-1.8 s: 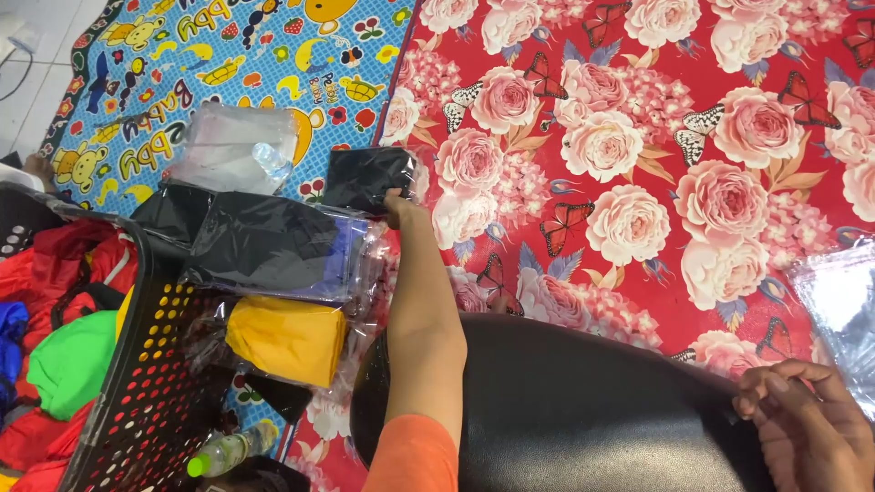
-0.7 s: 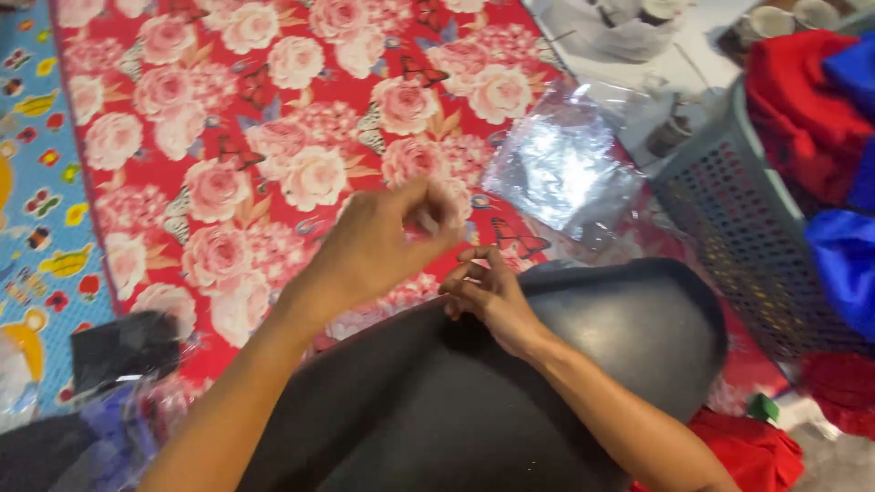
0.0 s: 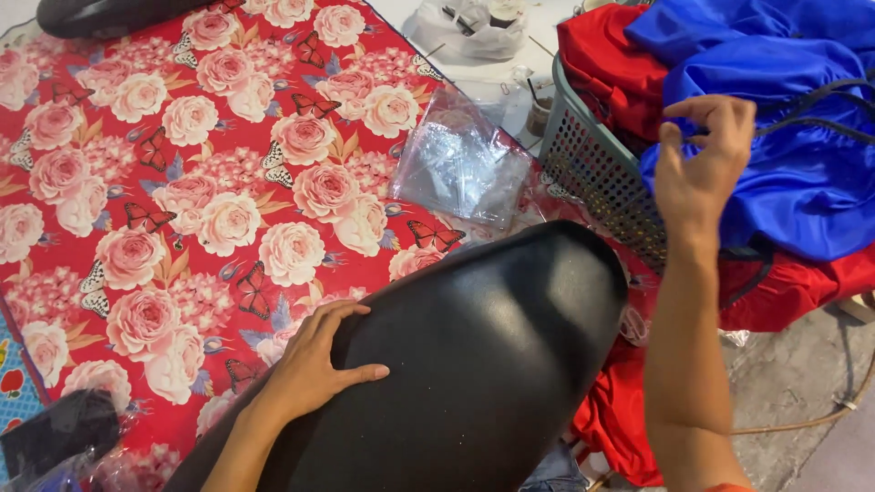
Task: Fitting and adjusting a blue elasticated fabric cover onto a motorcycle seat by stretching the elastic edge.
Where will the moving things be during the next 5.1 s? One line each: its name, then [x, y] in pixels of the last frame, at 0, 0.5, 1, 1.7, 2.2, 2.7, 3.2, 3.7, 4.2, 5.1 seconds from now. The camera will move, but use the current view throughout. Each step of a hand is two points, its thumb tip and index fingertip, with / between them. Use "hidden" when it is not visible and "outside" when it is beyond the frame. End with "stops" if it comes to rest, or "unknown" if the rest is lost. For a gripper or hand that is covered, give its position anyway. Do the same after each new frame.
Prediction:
blue elasticated seat cover: [793, 171] [775, 172] [781, 357] [521, 372] [382, 475] [360, 485] outside [340, 425] [329, 444] [349, 463]
left hand: [384, 370]/[367, 312] [393, 372]/[375, 310] [355, 339]/[341, 301] [257, 421]/[264, 430] outside outside outside outside outside [387, 487]/[390, 482]
right hand: [674, 131]/[673, 114] [724, 128]/[731, 133] [659, 257]/[670, 180] [441, 399]/[427, 383] [498, 400]/[472, 377] [493, 307]/[493, 292] [571, 183]/[576, 162] [584, 287]/[612, 282] [513, 387]/[515, 369] [437, 476]/[435, 478]

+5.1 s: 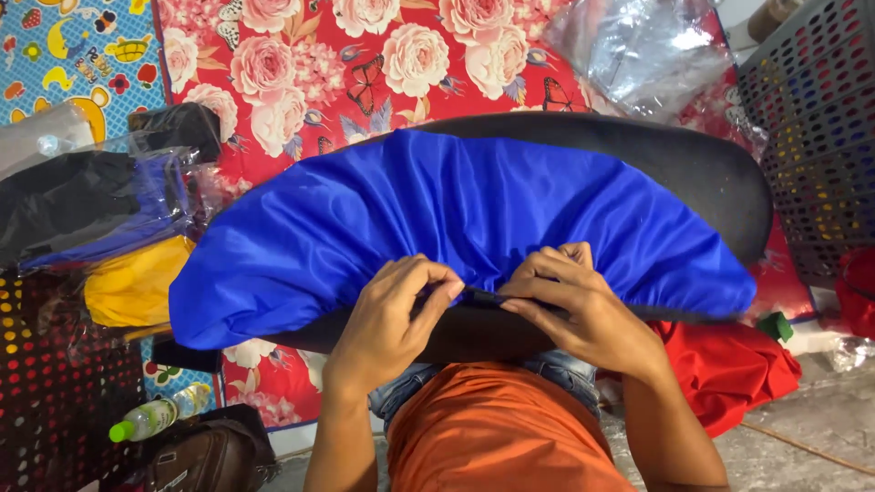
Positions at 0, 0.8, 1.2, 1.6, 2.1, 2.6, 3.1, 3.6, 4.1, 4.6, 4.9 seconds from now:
left hand: [456, 283]/[458, 283] [481, 262]/[479, 269] [469, 259]/[478, 258] [473, 267]/[479, 261] [462, 279]/[468, 290] [466, 285]/[467, 297] [489, 273]/[491, 286] [463, 271]/[460, 282] [472, 274]/[480, 272] [439, 262]/[443, 279] [440, 265]/[442, 279]
right hand: [506, 299]/[502, 301] [505, 273]/[486, 269] [510, 271]/[506, 294] [512, 274]/[504, 293] [533, 269]/[538, 281] [542, 266]/[547, 298] [539, 274]/[543, 290] [595, 265]/[598, 284] [578, 269]/[576, 263] [577, 270]/[573, 294] [583, 273]/[577, 288]

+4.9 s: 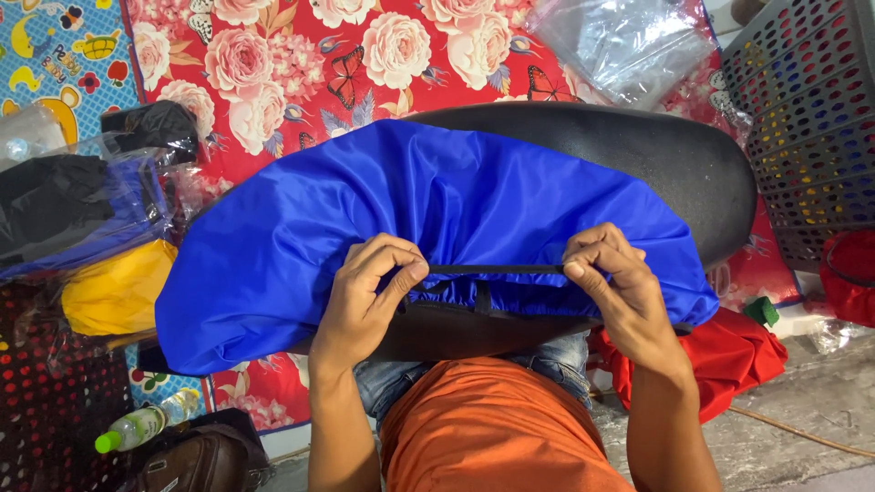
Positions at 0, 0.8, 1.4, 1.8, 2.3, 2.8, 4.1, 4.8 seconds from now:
blue elasticated seat cover: [431, 215] [423, 223] [435, 226] [432, 226] [431, 226] [419, 225] [417, 227] [410, 228]
left hand: [423, 262]/[426, 276] [467, 320]/[433, 314] [492, 275]/[493, 282] [461, 271]/[463, 281] [453, 269]/[457, 276] [453, 256]/[449, 278] [558, 334]/[520, 292] [467, 259]/[463, 270]
right hand: [570, 265]/[564, 280] [582, 256]/[582, 273] [591, 263]/[591, 282] [652, 270]/[645, 293] [665, 278]/[653, 298] [599, 267]/[590, 289] [625, 265]/[625, 286] [626, 251]/[617, 267]

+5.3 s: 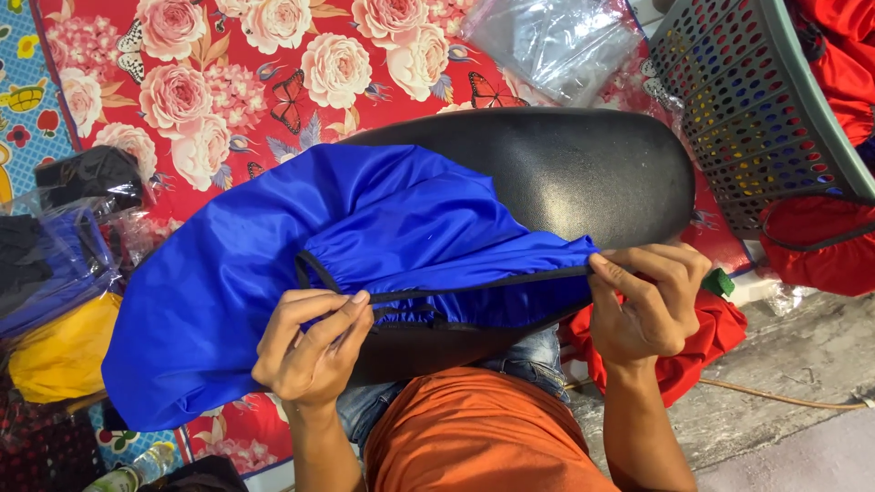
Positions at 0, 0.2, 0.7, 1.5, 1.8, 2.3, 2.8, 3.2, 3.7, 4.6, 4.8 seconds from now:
left hand: [367, 293]/[361, 297] [389, 296]/[393, 297] [419, 303]/[421, 300] [431, 325]/[437, 319] [442, 339]/[448, 330] [438, 334]/[443, 325] [448, 330]/[451, 322] [443, 308]/[446, 300] [425, 300]/[422, 297] [424, 274]/[422, 281] [409, 276]/[407, 284]
right hand: [598, 248]/[597, 265] [569, 260]/[572, 271] [536, 280]/[534, 289] [522, 314]/[512, 301] [531, 181]/[529, 131] [630, 89]/[658, 60] [658, 109]/[691, 75] [513, 334]/[515, 278] [528, 280]/[530, 268] [546, 278]/[547, 282] [561, 280]/[559, 279]

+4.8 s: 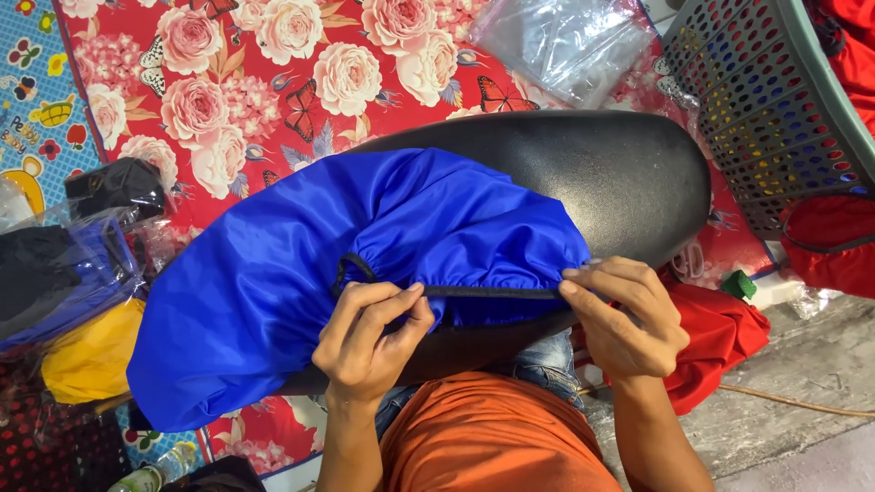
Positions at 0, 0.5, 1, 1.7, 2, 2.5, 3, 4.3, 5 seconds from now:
blue elasticated seat cover: [355, 257] [363, 254] [357, 253] [358, 252] [357, 253] [363, 255] [362, 257] [378, 310] [402, 363]
left hand: [416, 283]/[414, 291] [401, 291]/[398, 300] [445, 305]/[446, 298] [415, 294]/[422, 300] [460, 312]/[438, 302] [399, 301]/[397, 320] [418, 303]/[411, 328] [378, 373]/[357, 399] [240, 364]/[229, 384]
right hand: [569, 286]/[567, 285] [602, 249]/[609, 255] [557, 281]/[550, 273] [589, 267]/[583, 274] [537, 307]/[554, 286] [582, 286]/[585, 312] [582, 281]/[581, 311] [580, 261]/[571, 278] [518, 255]/[521, 274]

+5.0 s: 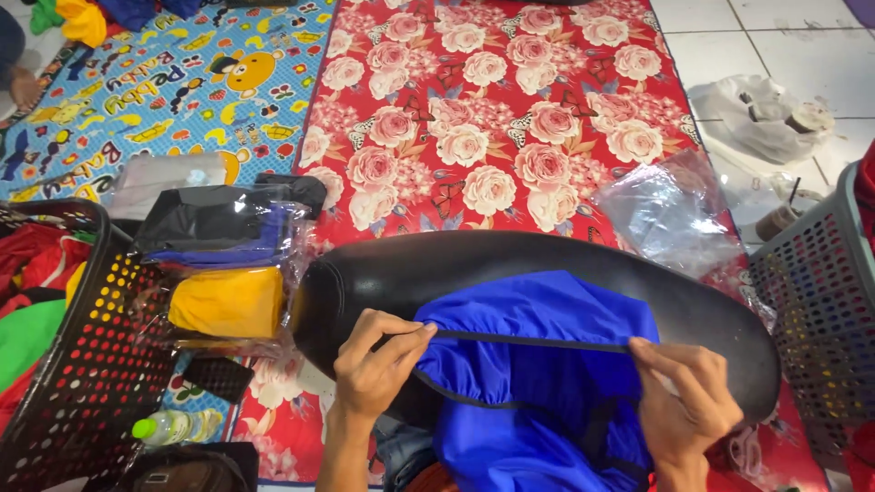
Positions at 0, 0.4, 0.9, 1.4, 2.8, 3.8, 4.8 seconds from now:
blue elasticated seat cover: [536, 376] [541, 379] [533, 390] [537, 390] [533, 382] [507, 345] [513, 345]
left hand: [429, 322]/[426, 329] [465, 345]/[464, 343] [457, 343]/[453, 360] [457, 344]/[456, 349] [488, 375]/[479, 320] [459, 313]/[456, 330] [455, 320]/[455, 325]
right hand: [639, 340]/[641, 352] [632, 350]/[637, 358] [601, 382]/[612, 398] [632, 366]/[630, 373] [592, 350]/[597, 372] [593, 295]/[589, 309] [543, 336]/[538, 339]

